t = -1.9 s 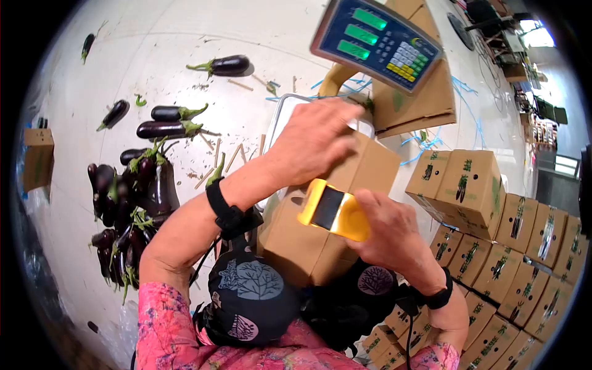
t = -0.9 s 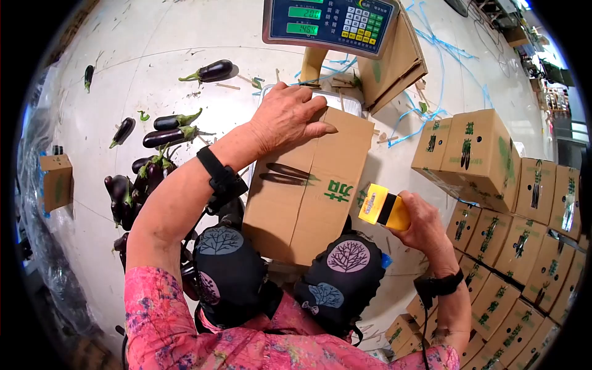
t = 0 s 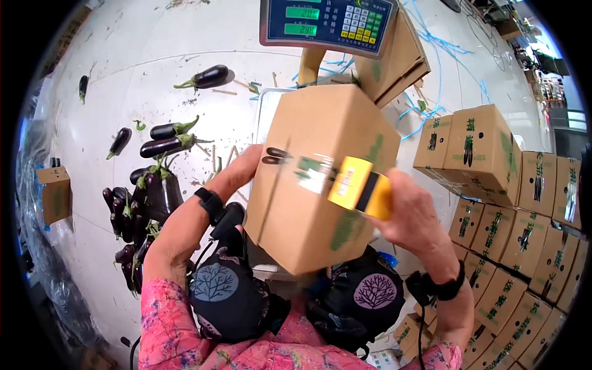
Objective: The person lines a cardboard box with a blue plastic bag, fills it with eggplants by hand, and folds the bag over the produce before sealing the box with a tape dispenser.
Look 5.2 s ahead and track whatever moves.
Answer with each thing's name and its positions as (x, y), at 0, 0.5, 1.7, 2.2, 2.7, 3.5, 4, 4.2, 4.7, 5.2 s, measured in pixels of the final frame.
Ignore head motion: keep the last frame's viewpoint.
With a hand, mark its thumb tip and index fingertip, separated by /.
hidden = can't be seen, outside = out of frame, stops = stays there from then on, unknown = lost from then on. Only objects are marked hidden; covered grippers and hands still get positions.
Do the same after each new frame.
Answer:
cardboard box of eggplants: (319, 178) (298, 166) (310, 177) (275, 156) (263, 151) (255, 156) (257, 157) (259, 157) (296, 166) (320, 187)
yellow tape dispenser: (361, 189) (260, 156) (371, 194) (248, 149) (287, 166) (364, 199) (374, 208) (334, 183) (380, 187) (394, 157)
left hand: (281, 154)/(284, 151) (243, 133)/(247, 121) (253, 131)/(274, 142) (233, 129)/(241, 109) (211, 112)/(217, 113) (213, 112)/(218, 117) (212, 111)/(216, 117) (214, 112)/(221, 121) (282, 144)/(267, 100) (297, 156)/(289, 122)
right hand: (372, 209)/(386, 179) (282, 181)/(289, 142) (369, 213)/(384, 189) (265, 182)/(287, 138) (303, 192)/(320, 156) (363, 212)/(375, 191) (371, 219)/(383, 200) (349, 199)/(352, 179) (374, 186)/(387, 171) (395, 155)/(387, 154)

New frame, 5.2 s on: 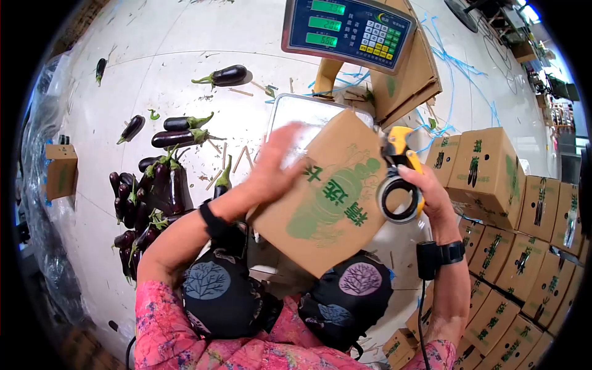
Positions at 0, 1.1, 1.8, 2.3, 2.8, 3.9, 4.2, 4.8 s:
cardboard box of eggplants: (326, 194) (332, 185) (333, 185) (333, 185) (333, 185) (328, 186) (321, 188) (336, 190)
yellow tape dispenser: (401, 171) (447, 214) (360, 192) (319, 185) (303, 176) (312, 176) (308, 176) (424, 223)
left hand: (308, 162)/(303, 128) (312, 141)/(302, 106) (319, 151)/(312, 172) (199, 132)/(202, 145) (235, 145)/(237, 153) (273, 129)/(281, 124) (292, 123)/(292, 103) (300, 127)/(291, 103)
right hand: (402, 169)/(394, 168) (437, 236)/(439, 202) (349, 230)/(382, 182) (335, 215)/(354, 178) (320, 204)/(340, 170) (324, 202)/(338, 168) (323, 200)/(337, 167) (421, 240)/(437, 216)

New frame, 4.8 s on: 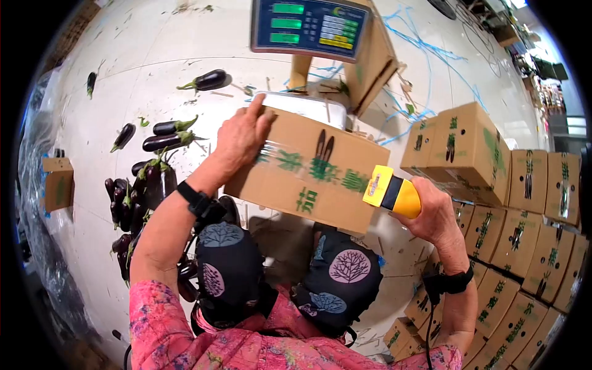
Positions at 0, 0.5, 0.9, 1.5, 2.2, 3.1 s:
cardboard box of eggplants: (308, 172) (311, 172) (304, 177) (308, 178) (295, 176) (325, 160)
yellow tape dispenser: (392, 192) (397, 198) (363, 211) (372, 222) (369, 194) hidden
left hand: (268, 116)/(260, 96) (267, 114)/(260, 96) (254, 113)/(256, 99) (259, 112)/(258, 95) (264, 120)/(263, 96) (245, 134)/(247, 116)
right hand: (394, 212)/(407, 187) (397, 212)/(409, 190) (352, 221)/(369, 200) (373, 232)/(383, 222) (370, 179)/(376, 168) (346, 187)/(341, 190)

